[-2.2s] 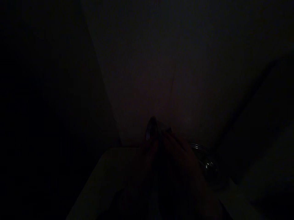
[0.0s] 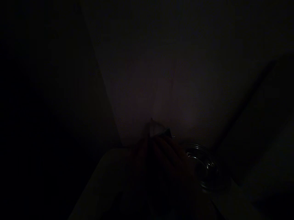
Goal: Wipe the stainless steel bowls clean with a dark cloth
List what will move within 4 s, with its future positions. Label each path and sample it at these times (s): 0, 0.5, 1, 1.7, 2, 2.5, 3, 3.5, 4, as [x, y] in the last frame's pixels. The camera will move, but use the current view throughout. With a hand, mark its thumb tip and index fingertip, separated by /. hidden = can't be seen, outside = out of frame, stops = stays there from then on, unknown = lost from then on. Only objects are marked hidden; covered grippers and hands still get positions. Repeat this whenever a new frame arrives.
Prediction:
stainless steel bowl: [148, 145] hidden hidden hidden [154, 143] [152, 139] [150, 144] stops
dark cloth: [156, 155] [154, 154] [156, 157] [154, 156] [163, 158] [161, 158] [157, 157] [156, 155] [155, 154]
right hand: [158, 160]/[152, 142] [158, 162]/[149, 146] [162, 158]/[153, 141] [157, 159]/[151, 141] [165, 150]/[159, 134] [163, 153]/[157, 137] [159, 158]/[153, 141] stops

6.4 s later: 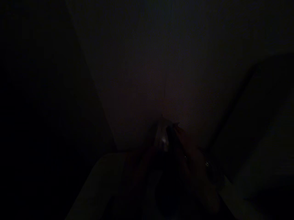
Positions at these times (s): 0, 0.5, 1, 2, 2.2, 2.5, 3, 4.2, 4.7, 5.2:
stainless steel bowl: [161, 141] [157, 143] [157, 141] [150, 142] [149, 143] [145, 147] [150, 146] [153, 144] [147, 148] [145, 148]
dark cloth: [171, 160] [165, 156] [167, 157] [152, 156] [160, 158] [152, 158] [159, 160] [163, 159] [153, 160] [151, 159]
left hand: [150, 145]/[154, 140] [151, 145]/[155, 140] [155, 148]/[158, 143] unknown
right hand: [174, 148]/[170, 129] [165, 152]/[159, 135] [167, 150]/[161, 134] [156, 166]/[146, 149] [161, 157]/[154, 137] [155, 164]/[148, 146] [160, 158]/[154, 140] [164, 153]/[159, 133] [155, 167]/[147, 147] [155, 165]/[147, 148]

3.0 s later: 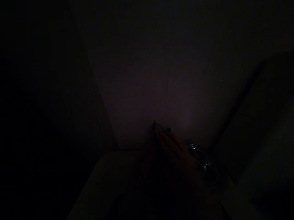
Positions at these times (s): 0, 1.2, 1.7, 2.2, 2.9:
dark cloth: [162, 158] [165, 158] [155, 157] [154, 157] [156, 155]
left hand: [158, 144]/[161, 134] [162, 148]/[164, 139] [149, 138]/[153, 132] [151, 136]/[154, 130] [153, 141]/[158, 133]
right hand: [162, 156]/[156, 138] [167, 151]/[162, 132] [157, 165]/[150, 145] [157, 163]/[149, 146] [158, 161]/[151, 141]

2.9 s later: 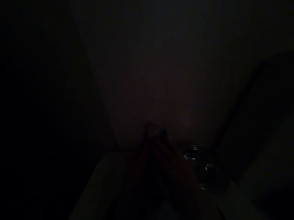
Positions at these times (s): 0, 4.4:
dark cloth: [154, 157] [161, 162]
right hand: [156, 163]/[149, 143] [163, 155]/[156, 139]

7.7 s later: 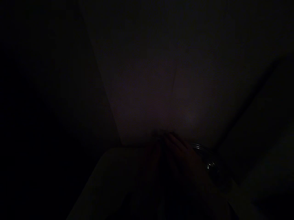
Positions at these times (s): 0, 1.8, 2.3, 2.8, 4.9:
stainless steel bowl: [159, 147] [156, 142] [155, 143] stops
dark cloth: [169, 163] [166, 158] [159, 155] [164, 157] [162, 157]
right hand: [168, 152]/[160, 137] [168, 153]/[160, 135] [165, 158]/[154, 144] [168, 153]/[159, 137] [166, 154]/[157, 138]

